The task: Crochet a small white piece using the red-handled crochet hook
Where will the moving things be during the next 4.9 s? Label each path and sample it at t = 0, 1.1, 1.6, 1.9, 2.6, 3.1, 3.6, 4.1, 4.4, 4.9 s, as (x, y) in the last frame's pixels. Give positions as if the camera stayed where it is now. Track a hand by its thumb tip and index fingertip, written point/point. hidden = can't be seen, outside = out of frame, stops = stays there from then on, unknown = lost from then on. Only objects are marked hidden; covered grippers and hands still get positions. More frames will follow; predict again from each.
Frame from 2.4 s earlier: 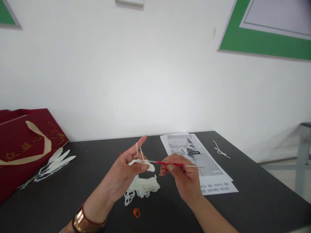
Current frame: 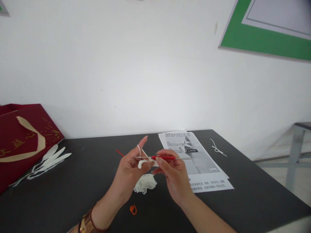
red-handled crochet hook: (161, 158) (165, 157) (165, 161) (166, 160) (164, 161) (166, 160) (165, 164) (165, 160) (166, 159) (163, 158)
small white crocheted piece: (146, 162) (151, 161) (151, 163) (152, 162) (152, 165) (152, 166) (152, 167) (153, 168) (151, 169) (148, 167)
left hand: (154, 160)/(146, 138) (150, 156)/(142, 139) (149, 157)/(145, 143) (148, 157)/(150, 157) (154, 162)/(150, 138) (149, 162)/(151, 140) (155, 163)/(152, 139) (151, 164)/(150, 138) (148, 166)/(151, 142) (148, 166)/(150, 142)
right hand: (157, 159)/(159, 153) (156, 159)/(157, 155) (155, 163)/(159, 159) (156, 161)/(159, 158) (155, 163)/(158, 160) (158, 163)/(161, 160) (155, 165)/(156, 163) (160, 160)/(158, 161) (160, 160)/(160, 157) (162, 158)/(161, 155)

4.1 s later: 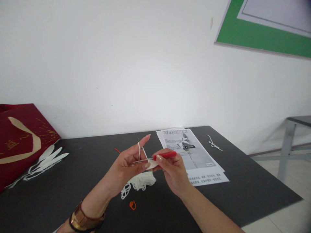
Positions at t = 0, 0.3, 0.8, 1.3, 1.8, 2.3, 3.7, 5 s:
small white crocheted piece: (151, 164) (148, 166) (146, 163) (148, 162) (149, 163) (149, 161) (143, 162) (138, 159)
left hand: (148, 161)/(148, 136) (146, 163)/(148, 139) (145, 163)/(147, 139) (149, 162)/(149, 141) (151, 161)/(152, 141) (149, 158)/(152, 142) (144, 163)/(145, 135) (145, 159)/(141, 133)
right hand: (157, 156)/(156, 157) (158, 156)/(157, 154) (160, 154)/(158, 152) (159, 152)/(157, 151) (152, 158)/(152, 156) (155, 158)/(157, 155) (156, 154)/(154, 151) (159, 154)/(157, 152)

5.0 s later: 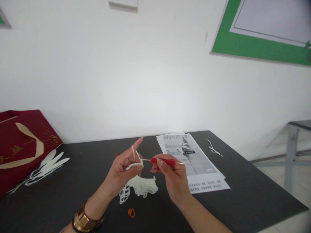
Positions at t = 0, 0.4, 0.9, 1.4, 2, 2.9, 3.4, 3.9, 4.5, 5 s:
red-handled crochet hook: (160, 161) (163, 164) (161, 178) (159, 166) (158, 181) (161, 167) (169, 168) (179, 173) (173, 177) (171, 181)
small white crocheted piece: (137, 164) (139, 164) (141, 162) (135, 166) (137, 166) (133, 179) (133, 179) (134, 177) (134, 168) (135, 166)
left hand: (144, 165)/(140, 139) (142, 162)/(139, 139) (141, 162)/(138, 138) (135, 165)/(135, 137) (136, 166)/(138, 138) (130, 180)/(144, 149) (130, 180)/(145, 149) (132, 179)/(147, 149) (140, 168)/(143, 143) (143, 164)/(148, 144)
right hand: (158, 160)/(155, 158) (160, 162)/(157, 159) (157, 176)/(150, 168) (160, 166)/(155, 162) (156, 188)/(146, 177) (167, 160)/(158, 167) (173, 164)/(166, 169) (174, 174)/(165, 175) (168, 175)/(161, 171) (163, 180)/(155, 175)

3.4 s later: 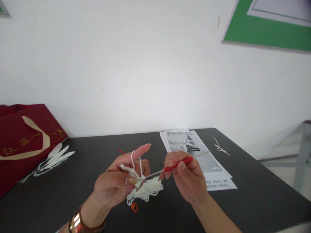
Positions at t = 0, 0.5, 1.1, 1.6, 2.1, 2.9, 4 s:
red-handled crochet hook: (175, 166) (186, 172) (179, 175) (177, 180) (175, 184) (172, 190) (165, 185)
small white crocheted piece: (136, 177) (136, 174) (137, 164) (137, 162) (138, 159) (135, 158) (139, 155)
loose bundle of white yarn: (146, 190) (146, 190) (146, 190) (146, 190) (146, 190) (146, 190) (135, 178)
left hand: (133, 177)/(148, 145) (135, 176)/(151, 145) (144, 165)/(146, 138) (147, 161)/(151, 140) (146, 156)/(143, 134) (142, 157)/(137, 131) (141, 162)/(148, 139)
right hand: (180, 162)/(171, 167) (181, 173)/(171, 173) (173, 174)/(166, 169) (167, 178)/(160, 173) (165, 179)/(158, 172) (166, 184)/(155, 176) (162, 182)/(151, 173)

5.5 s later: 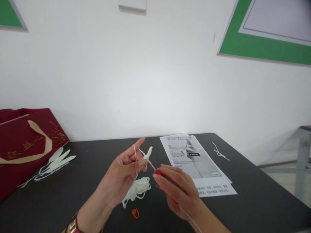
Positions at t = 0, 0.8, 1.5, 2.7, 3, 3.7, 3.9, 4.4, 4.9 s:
red-handled crochet hook: (167, 188) (166, 187) (176, 177) (177, 164) (172, 160) (168, 161) stops
small white crocheted piece: (147, 156) (149, 156) (147, 157) (152, 176) (150, 175) (151, 175) (151, 171) (148, 168) (151, 165)
left hand: (145, 160)/(144, 139) (148, 160)/(143, 138) (149, 161)/(149, 148) (152, 181)/(158, 157) (151, 177)/(157, 154) (150, 178)/(158, 154) (153, 174)/(157, 152) (145, 168)/(155, 150) (150, 167)/(151, 146)
right hand: (165, 186)/(155, 178) (165, 191)/(155, 179) (168, 174)/(161, 169) (180, 156)/(174, 162) (174, 151)/(169, 158) (170, 154)/(166, 159) stops

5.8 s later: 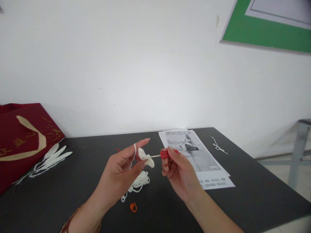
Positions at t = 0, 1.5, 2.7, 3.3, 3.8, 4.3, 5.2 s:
red-handled crochet hook: (166, 154) (172, 156) (172, 156) (167, 155) (167, 155) (164, 156) (176, 153)
small white crocheted piece: (146, 158) (144, 162) (146, 163) (147, 158) (146, 162) (149, 161) (165, 160)
left hand: (148, 159)/(148, 141) (142, 161)/(143, 140) (145, 161)/(145, 142) (150, 163)/(146, 137) (148, 162)/(153, 146) (153, 158)/(146, 140) (145, 174)/(141, 183)
right hand: (169, 147)/(163, 151) (175, 150)/(168, 154) (174, 149)/(168, 154) (170, 148)/(163, 152) (169, 148)/(163, 153) (160, 155)/(159, 153) (172, 156)/(174, 152)

